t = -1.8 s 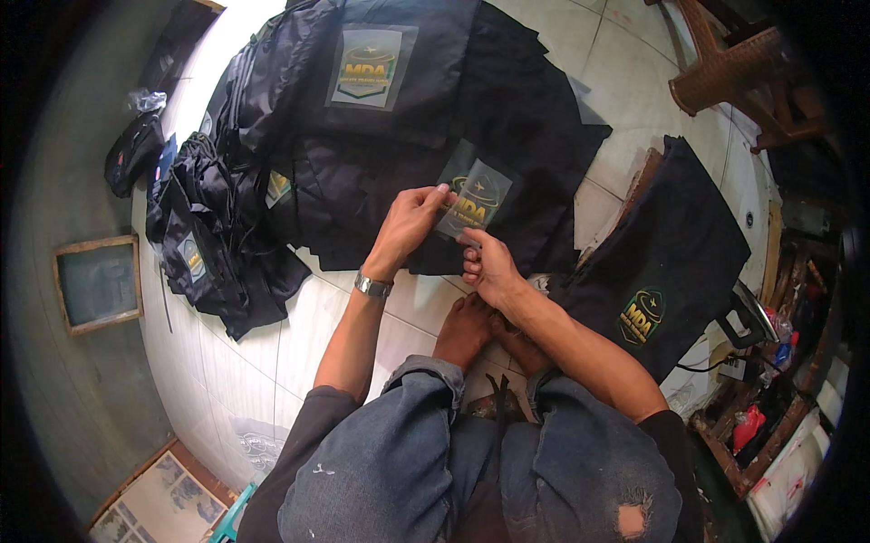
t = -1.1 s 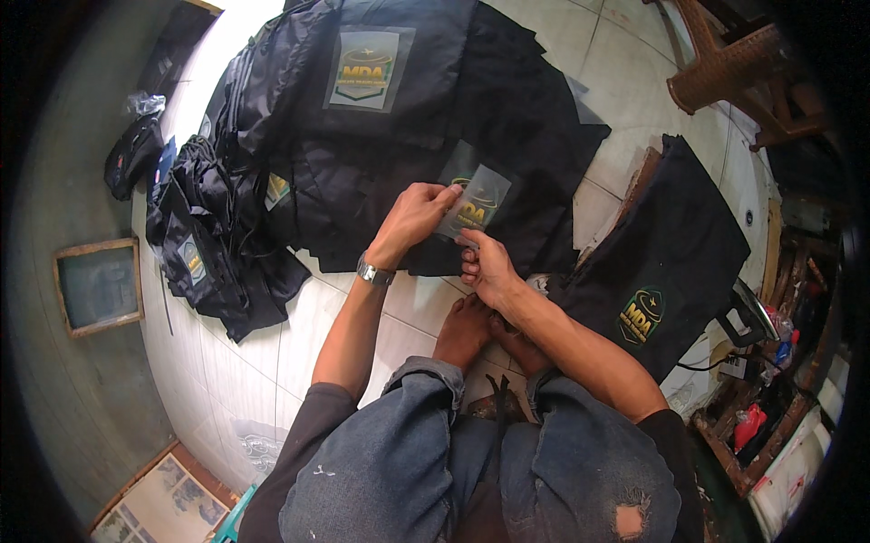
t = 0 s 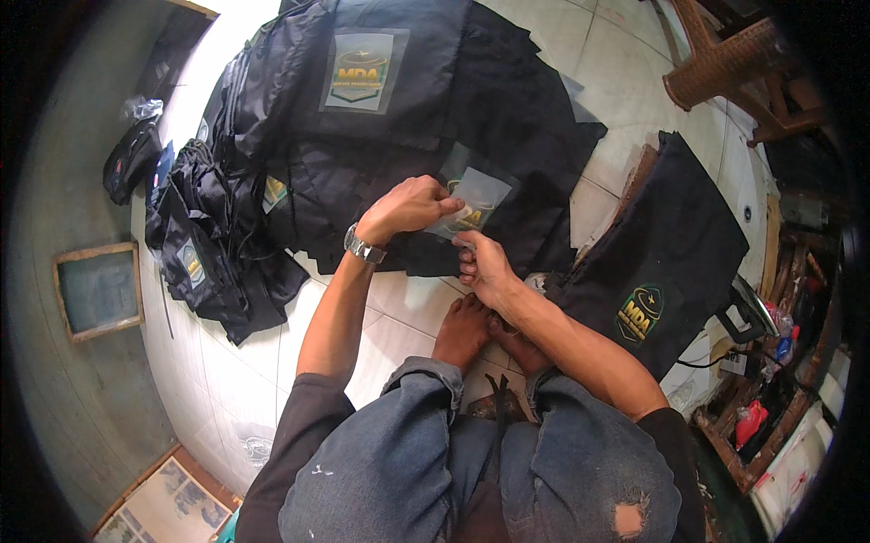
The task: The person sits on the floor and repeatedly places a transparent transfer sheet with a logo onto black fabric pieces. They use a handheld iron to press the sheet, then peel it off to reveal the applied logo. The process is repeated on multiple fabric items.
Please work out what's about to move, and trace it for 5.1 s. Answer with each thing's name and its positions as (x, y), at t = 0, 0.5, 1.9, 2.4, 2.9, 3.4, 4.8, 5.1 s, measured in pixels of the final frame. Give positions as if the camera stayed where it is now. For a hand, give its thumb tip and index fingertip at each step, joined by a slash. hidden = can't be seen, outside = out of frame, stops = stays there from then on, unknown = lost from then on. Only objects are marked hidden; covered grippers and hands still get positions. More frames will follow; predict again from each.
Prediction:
black fabric piece with logo: (514, 160) (515, 160) (515, 162) (518, 161) (517, 164) (511, 171) (756, 233) (666, 267)
transparent transfer sheet: (474, 204) (471, 201) (475, 201) (477, 203) (474, 205) (473, 213) (770, 254) (648, 292)
left hand: (465, 205)/(442, 213) (455, 208)/(436, 217) (457, 222)/(456, 221) (476, 195)/(469, 181) (444, 173)/(435, 144) (440, 196)/(400, 176) (761, 233)/(750, 186) (602, 262)/(591, 241)
right hand: (461, 234)/(454, 242) (459, 239)/(458, 243) (458, 245)/(461, 247) (457, 245)/(462, 246) (459, 258)/(457, 263) (554, 220)/(543, 222) (769, 317)/(777, 293) (662, 341)/(672, 329)

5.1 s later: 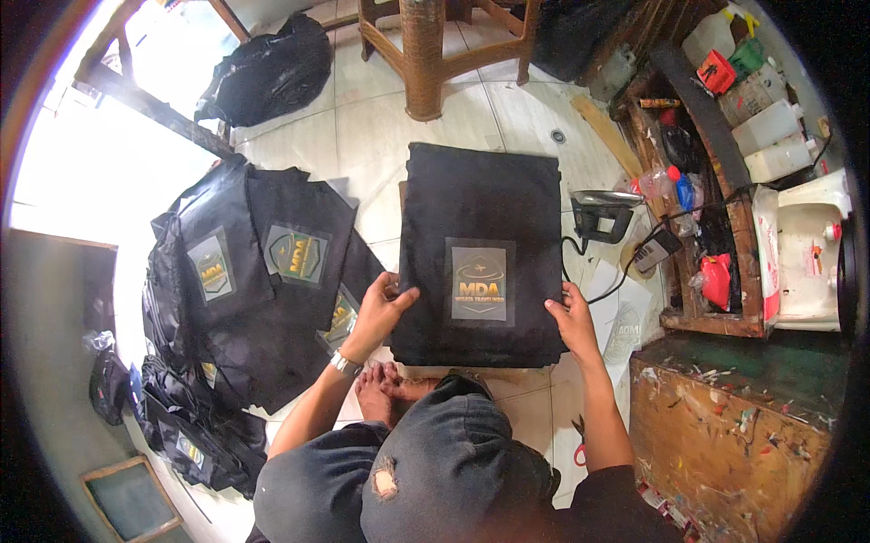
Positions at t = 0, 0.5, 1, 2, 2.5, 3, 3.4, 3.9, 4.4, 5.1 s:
black fabric piece with logo: (483, 251) (444, 239) stops
black fabric piece with logo: (272, 265) (277, 254) (291, 303) (319, 298) (319, 298) (319, 298) (317, 313) (319, 320) (314, 318) (310, 316)
transparent transfer sheet: (478, 282) (452, 275) stops
transparent transfer sheet: (296, 255) (294, 255) (311, 325) (314, 327) (318, 327) (317, 327) (311, 339) (305, 344) (306, 339) (297, 339)
left hand: (418, 293)/(407, 284) (289, 315)/(273, 323) (297, 368)/(280, 364) (308, 323)/(286, 305) (307, 323)/(286, 305) (299, 328)/(287, 317) (301, 365)/(304, 363) (290, 361)/(299, 351) (284, 359)/(292, 349) (278, 354)/(279, 342)
right hand: (546, 302)/(554, 285) (493, 247)/(489, 228) (321, 276)/(311, 268) (301, 295)/(316, 295) (310, 290)/(333, 288) (323, 297)/(321, 290) (304, 320)/(299, 323) (307, 314)/(303, 311) (311, 304)/(305, 306) (300, 308)/(304, 303)

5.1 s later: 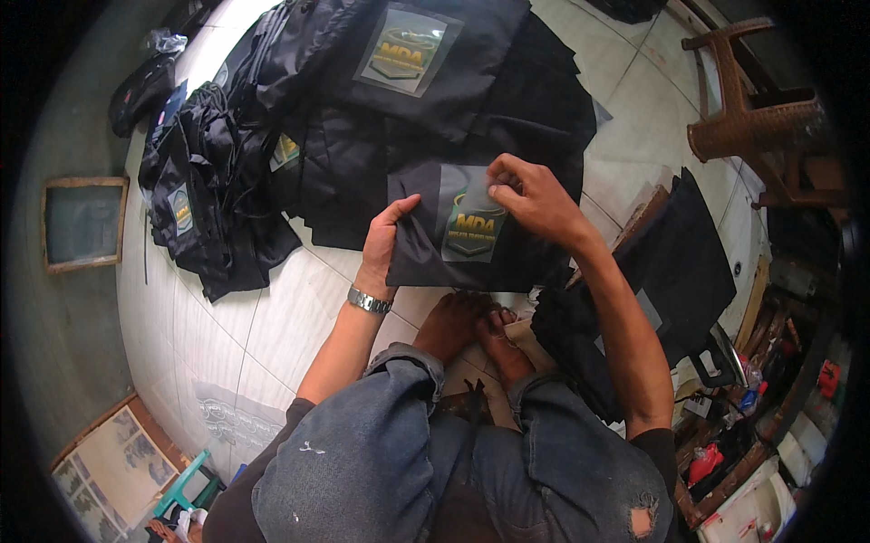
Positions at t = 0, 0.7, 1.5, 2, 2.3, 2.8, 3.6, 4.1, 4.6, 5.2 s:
black fabric piece with logo: (476, 197) (477, 194) (477, 197) (476, 195) (476, 193) (458, 202) (421, 222) (735, 262) (672, 289) (672, 289)
black fabric piece with logo: hidden hidden hidden hidden hidden hidden hidden (585, 311) (585, 311) (507, 184)
transparent transfer sheet: (474, 225) (475, 222) (479, 225) (479, 229) (482, 234) (492, 251) (672, 346) (747, 395) (667, 405) hidden
transparent transfer sheet: hidden hidden hidden hidden hidden hidden hidden (542, 243) (542, 243) (491, 221)
right hand: (493, 191)/(493, 185) (487, 216)/(497, 218) (488, 219)/(481, 204) (501, 219)/(493, 209) (506, 230)/(495, 215) (530, 241)/(516, 232) (505, 212)/(481, 209) (731, 382)/(743, 379) (653, 395)/(664, 393) (519, 191)/(519, 177)

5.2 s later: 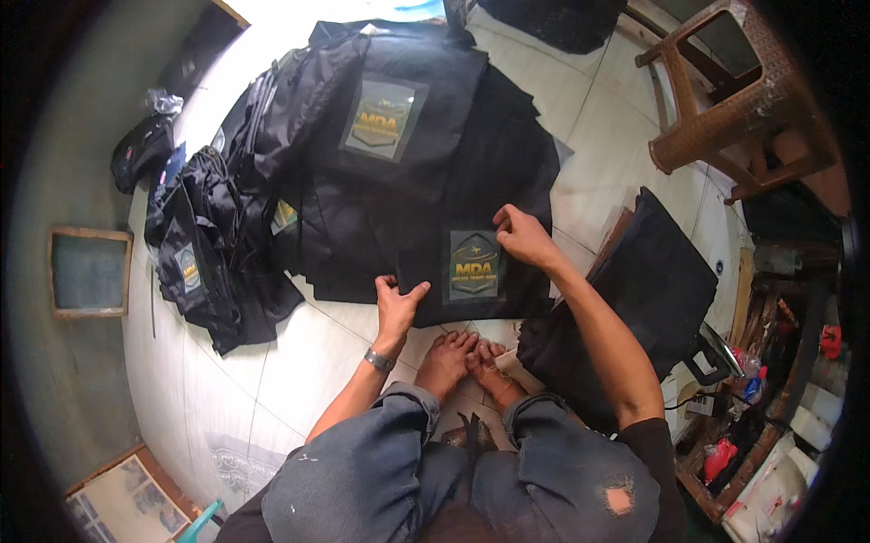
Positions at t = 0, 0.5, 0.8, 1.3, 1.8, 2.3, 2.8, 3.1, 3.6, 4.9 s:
black fabric piece with logo: (478, 231) (478, 235) (477, 238) (475, 241) (475, 243) (475, 242) (476, 238) (475, 243) (473, 242) (637, 331)
transparent transfer sheet: (473, 265) (476, 267) (477, 270) (481, 267) (481, 270) (484, 264) (473, 243) (522, 202) (534, 220) (662, 387)
left hand: (429, 284)/(399, 277) (442, 294)/(445, 291) (439, 291)/(442, 286) (438, 288)/(442, 283) (438, 286)/(446, 283) (438, 289)/(444, 282) (441, 293)/(444, 281) (431, 291)/(439, 281) (423, 285)/(433, 277) (578, 310)/(566, 293)
right hand: (498, 234)/(497, 220) (498, 247)/(499, 240) (497, 250)/(499, 248) (499, 250)/(502, 251) (499, 253)/(499, 254) (504, 231)/(500, 237) (512, 207)/(503, 212) (567, 189)/(553, 186) (581, 197)/(558, 188) (686, 379)/(685, 369)

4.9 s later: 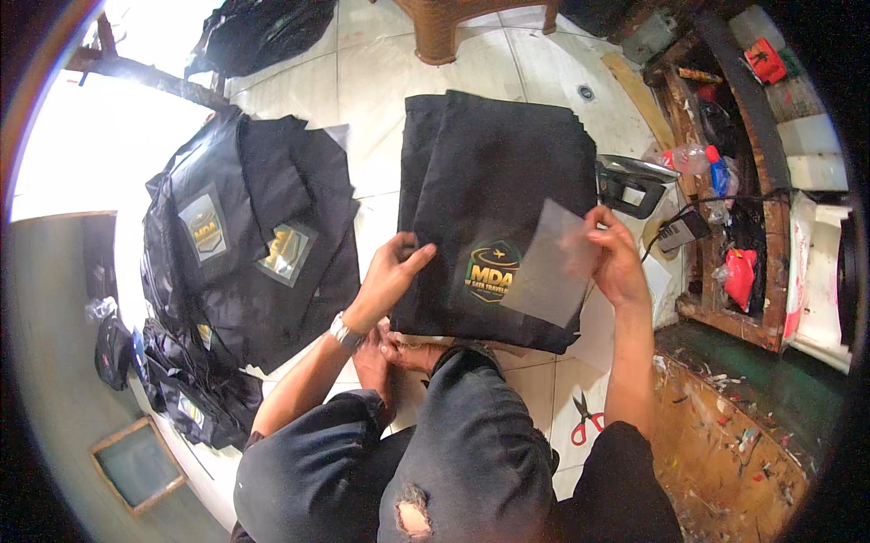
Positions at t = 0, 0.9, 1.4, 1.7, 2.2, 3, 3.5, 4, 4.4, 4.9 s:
black fabric piece with logo: (500, 224) (480, 219) stops
transparent transfer sheet: (553, 263) (477, 269) (480, 272) stops
left hand: (428, 250)/(416, 242) (443, 300)/(455, 258) unknown
right hand: (595, 230)/(588, 220) (502, 253)/(507, 230) (525, 241)/(536, 215) (649, 217)/(679, 220) (634, 205)/(645, 206) (518, 251)/(522, 228) (503, 261)/(511, 248) (501, 255)/(505, 244) (500, 255)/(504, 246) (554, 223)/(567, 215)

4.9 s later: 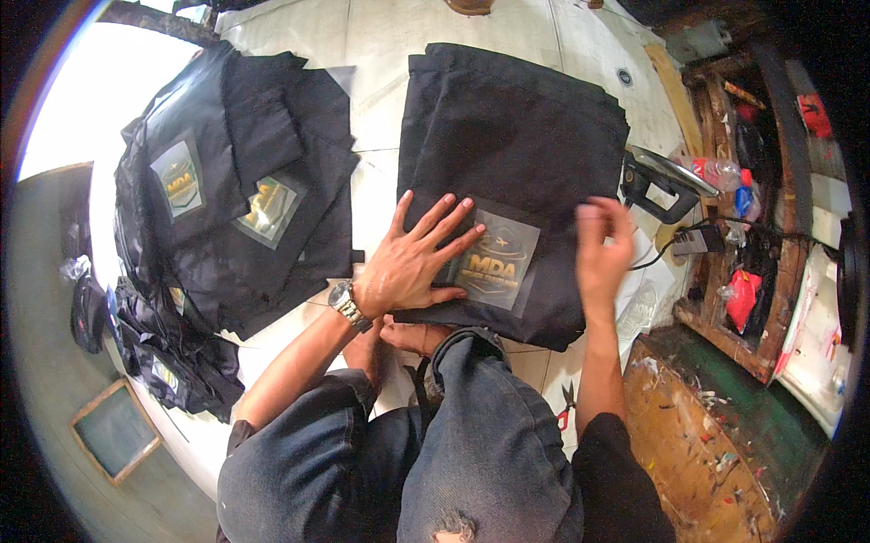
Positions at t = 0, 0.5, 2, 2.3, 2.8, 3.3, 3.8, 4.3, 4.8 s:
black electric iron: (663, 185) (674, 188) (512, 327) (669, 230) (666, 163) (665, 239) (620, 275) (480, 255) (478, 241)
left hand: (461, 297)/(483, 229) (467, 295)/(486, 227) (468, 285)/(489, 220) (467, 281)/(481, 221) (471, 273)/(485, 213) (466, 270)/(476, 209) (465, 256)/(478, 202) (438, 242)/(410, 204) (437, 245)/(411, 215)
right hand: (581, 211)/(594, 205) (690, 183)/(697, 184) (513, 326)/(538, 318) (680, 231)/(680, 221) (669, 178)/(669, 169) (661, 245)/(699, 226) (644, 277)/(650, 260) (496, 221)/(517, 214) (492, 203)/(509, 214)

